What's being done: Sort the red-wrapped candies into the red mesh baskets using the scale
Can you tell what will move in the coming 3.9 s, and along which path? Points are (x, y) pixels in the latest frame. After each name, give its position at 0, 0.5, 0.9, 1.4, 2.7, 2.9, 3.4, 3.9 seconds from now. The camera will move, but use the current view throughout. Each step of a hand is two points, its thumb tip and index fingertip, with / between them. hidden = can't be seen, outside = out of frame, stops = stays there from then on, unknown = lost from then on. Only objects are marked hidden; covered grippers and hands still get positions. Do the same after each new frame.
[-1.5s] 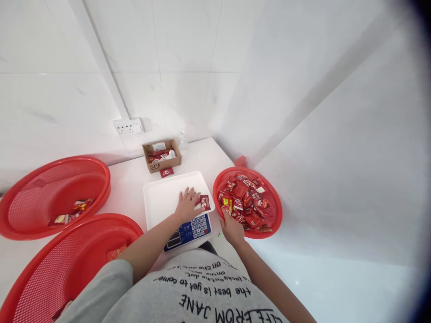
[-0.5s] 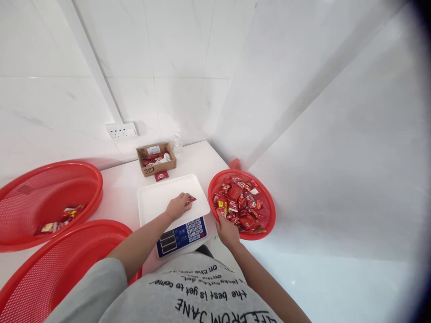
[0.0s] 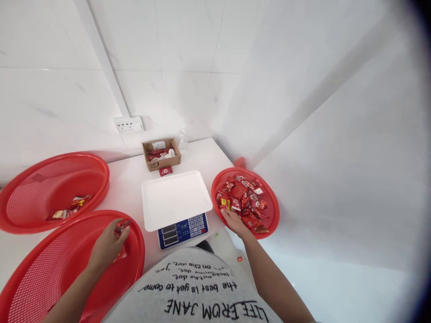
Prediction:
small bunch of red candies: (121, 229) (128, 238) stops
left hand: (128, 227)/(125, 221) (135, 220)/(128, 207) (175, 214)/(174, 201) (174, 221)/(175, 213) (184, 211)/(184, 199) (184, 212)/(182, 200) (179, 217)/(179, 207) (174, 220)/(176, 211)

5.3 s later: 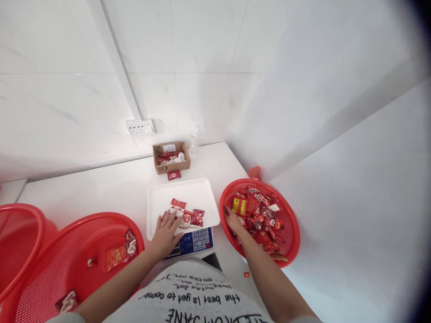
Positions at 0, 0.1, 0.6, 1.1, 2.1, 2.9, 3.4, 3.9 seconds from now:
right hand: (223, 211)/(221, 204) (225, 212)/(221, 207) (225, 220)/(222, 217) (224, 205)/(225, 203) (184, 201)/(184, 195) (203, 214)/(200, 205) (194, 218)/(193, 206) (205, 221)/(205, 210)

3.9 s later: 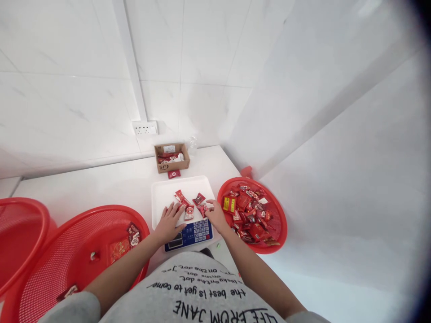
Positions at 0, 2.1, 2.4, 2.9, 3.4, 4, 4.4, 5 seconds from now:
red candy packet with white logo: hidden (184, 231) (185, 229) (185, 229) (177, 236) (196, 237) (233, 219) (231, 226)
left hand: (183, 224)/(185, 207) (185, 221)/(187, 217) (186, 219)/(188, 217) (187, 220)/(189, 218) (180, 229)/(181, 228) (200, 248)/(196, 219) (176, 225)/(180, 215) (188, 221)/(189, 207)
right hand: (206, 212)/(206, 202) (250, 204)/(251, 198) (246, 211)/(248, 202) (255, 202)/(255, 201) (204, 209)/(205, 200) (190, 237)/(181, 234) (225, 217)/(224, 213) (228, 224)/(227, 217)

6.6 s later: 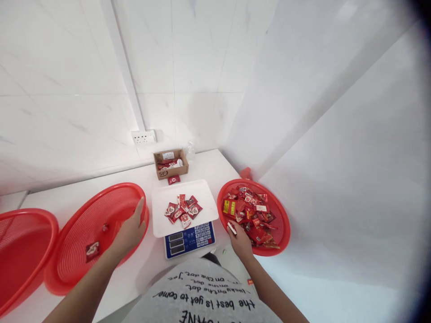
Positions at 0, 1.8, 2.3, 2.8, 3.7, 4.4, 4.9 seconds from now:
red mesh basket: (96, 239) (14, 256) stops
red mesh basket: (19, 257) (71, 282) (80, 275) (88, 269) stops
left hand: (143, 219)/(140, 201) (125, 212)/(115, 207) unknown

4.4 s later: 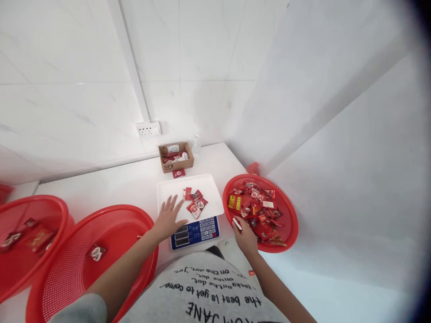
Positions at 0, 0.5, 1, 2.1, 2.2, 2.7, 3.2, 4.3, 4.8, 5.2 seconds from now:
red candy packet with white logo: (238, 224) (237, 224) (237, 224) (236, 212) (221, 209) (194, 207) (190, 199) (183, 198) stops
handful of red and white candies: (196, 203) (197, 202) (167, 192) hidden hidden (139, 229) stops
left hand: (185, 219)/(183, 200) (202, 204)/(202, 200) (170, 191)/(169, 188) (155, 216)/(142, 205) (154, 212)/(141, 201) (165, 216)/(163, 202) (191, 212)/(195, 203) (186, 216)/(188, 211) (183, 222)/(186, 217) (195, 219)/(196, 213)
right hand: (234, 223)/(234, 217) (234, 222)/(233, 217) (234, 223)/(234, 217) (231, 213)/(233, 208) (220, 211)/(223, 201) (231, 209)/(231, 201) (234, 223)/(236, 210) (243, 217)/(240, 211) (241, 214)/(239, 213) (223, 197)/(221, 195)

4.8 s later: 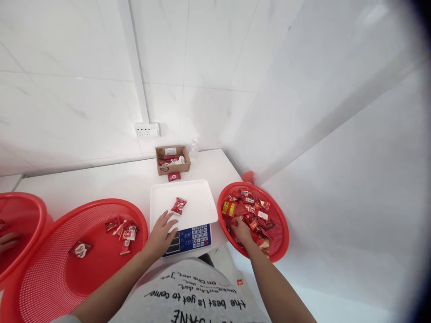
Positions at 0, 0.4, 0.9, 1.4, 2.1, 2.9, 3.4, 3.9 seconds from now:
dark red candy packet: hidden (218, 216) (192, 220) (195, 212) stops
red candy packet with bold lettering: hidden (214, 209) (177, 221) (175, 221) (184, 219) (177, 216) stops
left hand: (175, 228)/(178, 223) (188, 226)/(190, 219) (179, 224)/(179, 217) (164, 229)/(176, 220) (185, 231)/(187, 218) (171, 218)/(172, 217) (171, 217)/(174, 220) (173, 216)/(177, 218)
right hand: (234, 222)/(232, 221) (218, 205)/(216, 202) (194, 214)/(194, 208) (196, 222)/(197, 212) (187, 228)/(185, 217) (227, 226)/(226, 217) unknown

